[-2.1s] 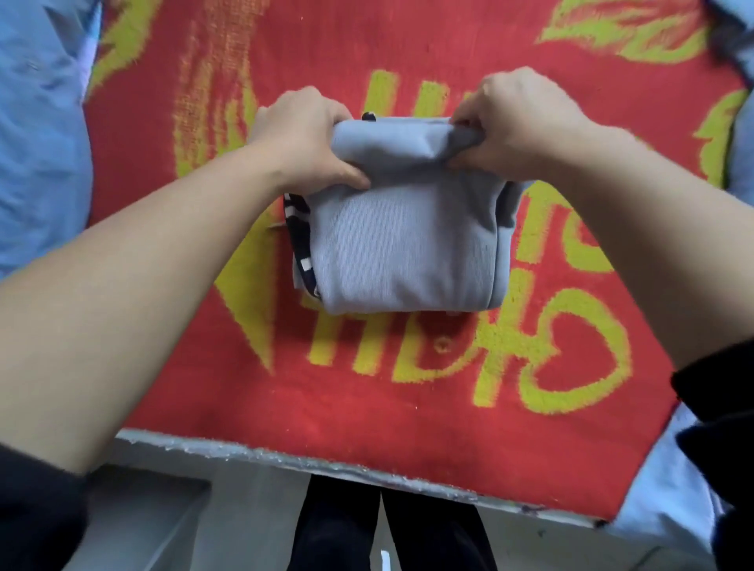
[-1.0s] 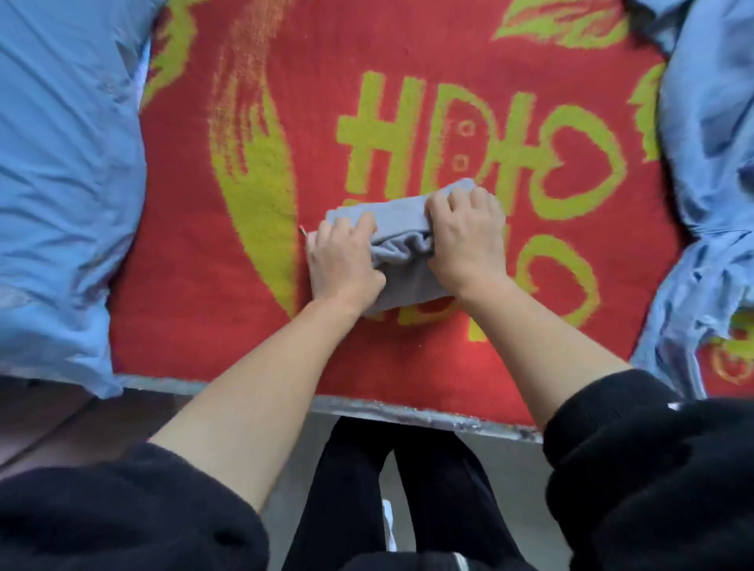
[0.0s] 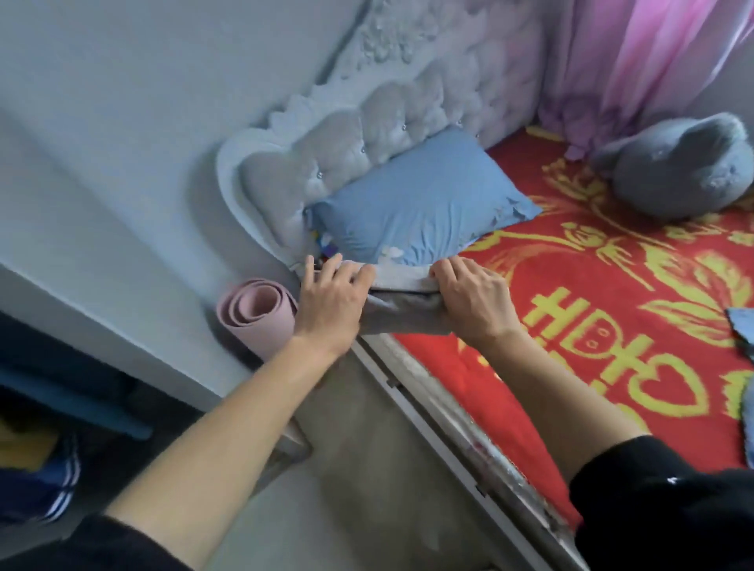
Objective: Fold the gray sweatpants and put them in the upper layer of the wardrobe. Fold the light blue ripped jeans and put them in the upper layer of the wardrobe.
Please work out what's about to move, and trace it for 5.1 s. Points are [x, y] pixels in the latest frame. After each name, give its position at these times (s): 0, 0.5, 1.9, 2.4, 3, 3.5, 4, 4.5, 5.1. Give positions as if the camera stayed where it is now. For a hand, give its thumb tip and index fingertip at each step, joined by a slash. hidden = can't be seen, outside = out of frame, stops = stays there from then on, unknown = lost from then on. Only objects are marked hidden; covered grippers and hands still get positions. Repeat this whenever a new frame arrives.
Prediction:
gray sweatpants: [403, 297] outside outside outside outside outside hidden hidden hidden
left hand: [340, 303]/[363, 273] outside unknown
right hand: [449, 290]/[445, 283] outside unknown

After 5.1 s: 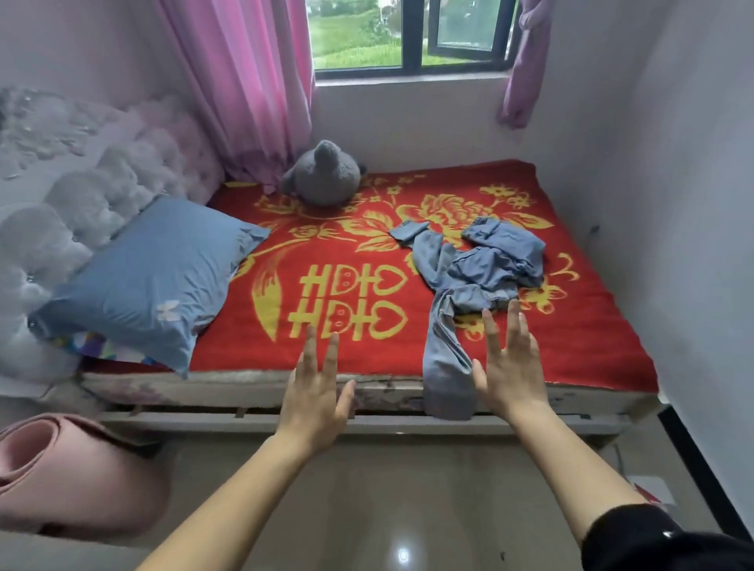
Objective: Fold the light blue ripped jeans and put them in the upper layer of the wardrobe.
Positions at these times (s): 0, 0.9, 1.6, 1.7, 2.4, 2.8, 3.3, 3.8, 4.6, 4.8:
light blue ripped jeans: [450, 288] [450, 288] [457, 302] [448, 300] [401, 320] [397, 307] [405, 249] [377, 165] [393, 211] [391, 142]
left hand: [355, 384]/[331, 331] [449, 270]/[439, 250] [442, 307]/[447, 306] [426, 301]/[428, 303] [403, 354]/[380, 328] [356, 349]/[357, 344] [376, 274]/[348, 267] [319, 94]/[315, 81] [339, 154]/[345, 154] [333, 46]/[338, 43]
right hand: [472, 369]/[494, 310] [519, 294]/[539, 274] [498, 297]/[505, 289] [478, 301]/[483, 299] [436, 340]/[431, 332] [417, 328]/[425, 322] [446, 252]/[444, 248] [448, 86]/[441, 61] [438, 146]/[433, 149] [449, 42]/[441, 38]

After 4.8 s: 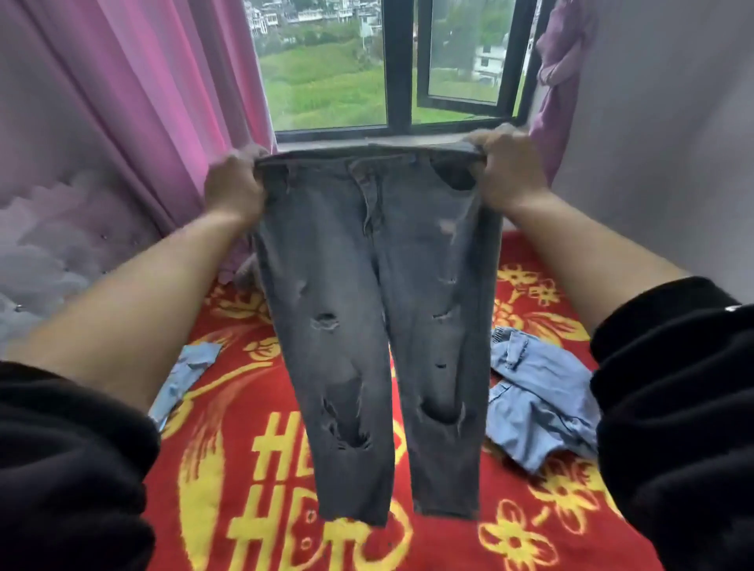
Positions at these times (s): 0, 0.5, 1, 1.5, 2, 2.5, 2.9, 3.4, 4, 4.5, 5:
light blue ripped jeans: [377, 306] [345, 215] [355, 466] [365, 500] [365, 516] [334, 505] [315, 502] [313, 522] [329, 497] [331, 474] [324, 477]
left hand: [259, 171]/[271, 161] [195, 172]/[213, 144] [284, 550]/[293, 545] outside outside outside outside outside outside [324, 498]/[309, 487] [287, 492]/[283, 500]
right hand: [482, 164]/[463, 152] [482, 163]/[476, 156] [442, 552]/[428, 540] outside [444, 568]/[466, 560] [350, 534]/[351, 502] outside outside [359, 561]/[381, 536] [353, 441]/[354, 439] [292, 426]/[300, 420]

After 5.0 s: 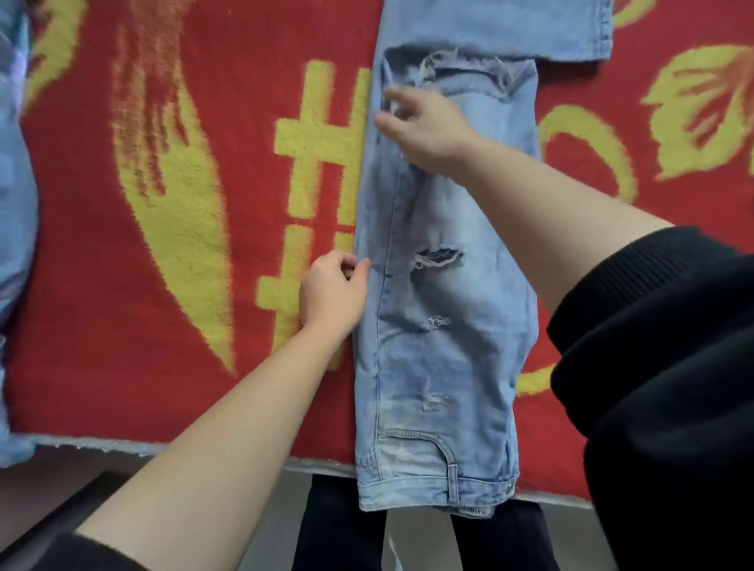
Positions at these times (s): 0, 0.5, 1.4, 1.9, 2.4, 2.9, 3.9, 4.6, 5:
light blue ripped jeans: [450, 247] [451, 216] [459, 117] [455, 126] [445, 93] [440, 135] [439, 266] [487, 392] [496, 455]
left hand: [364, 257]/[357, 269] [413, 136]/[381, 142] outside [353, 17]/outside [348, 23]/outside [350, 24]/outside [368, 308]/[340, 282] outside/[422, 545] outside
right hand: [379, 117]/[389, 103] [468, 120]/[492, 76] [491, 79]/[527, 83] [489, 58]/[532, 72] outside outside [478, 350]/[531, 319] [512, 555]/[527, 535] outside/[542, 562]

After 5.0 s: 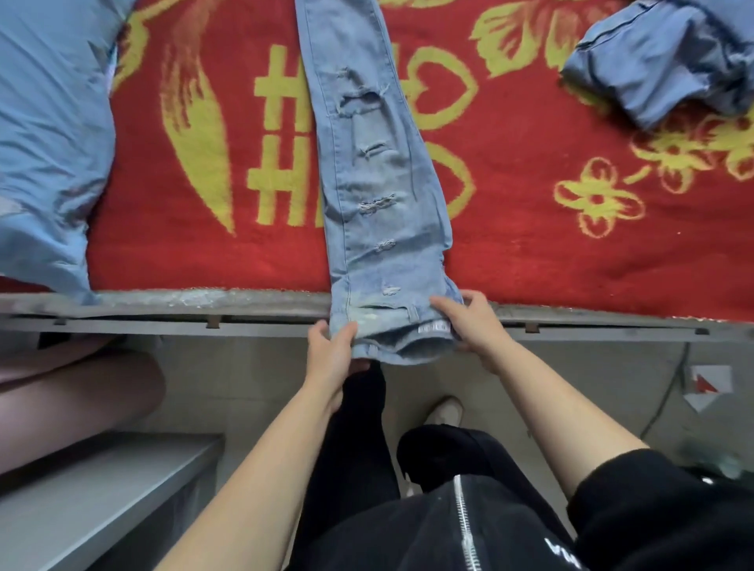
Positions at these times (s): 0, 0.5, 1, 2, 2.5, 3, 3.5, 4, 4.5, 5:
light blue ripped jeans: [379, 194] [372, 185] [376, 187] [365, 220] [361, 187] [362, 183] [360, 184] [353, 164] [362, 197] [370, 217]
left hand: [354, 325]/[344, 324] [340, 200]/[320, 202] [348, 272]/[358, 215] [324, 295]/[317, 296] [313, 175]/[317, 171] [315, 176]/[317, 177] [314, 168]/[313, 166] [321, 106]/[323, 98] [332, 190]/[338, 188] [335, 203]/[335, 194]
right hand: [429, 298]/[442, 300] [415, 188]/[428, 190] [393, 261]/[394, 204] [405, 276]/[407, 269] [395, 147]/[403, 152] [394, 150]/[403, 151] [386, 143]/[392, 146] [380, 103]/[370, 103] [412, 176]/[398, 180] [387, 204]/[392, 179]

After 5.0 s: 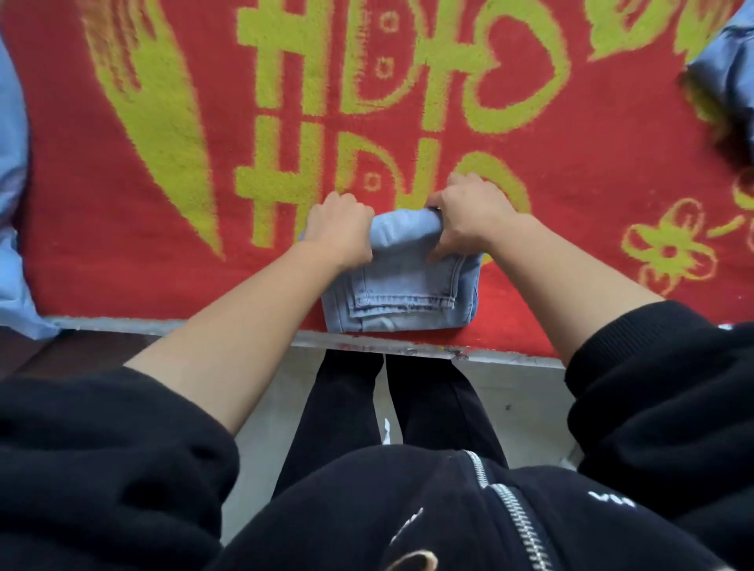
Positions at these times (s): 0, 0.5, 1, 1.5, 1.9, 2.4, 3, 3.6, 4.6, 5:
light blue ripped jeans: [403, 268] [397, 277] [396, 290] [356, 382] outside hidden hidden hidden hidden hidden
left hand: [360, 246]/[359, 229] [347, 267]/[350, 259] [346, 283]/[353, 272] [314, 434]/[307, 406] outside unknown
right hand: [428, 259]/[436, 214] [423, 291]/[454, 245] [423, 280]/[411, 190] [401, 364]/[380, 338] outside unknown

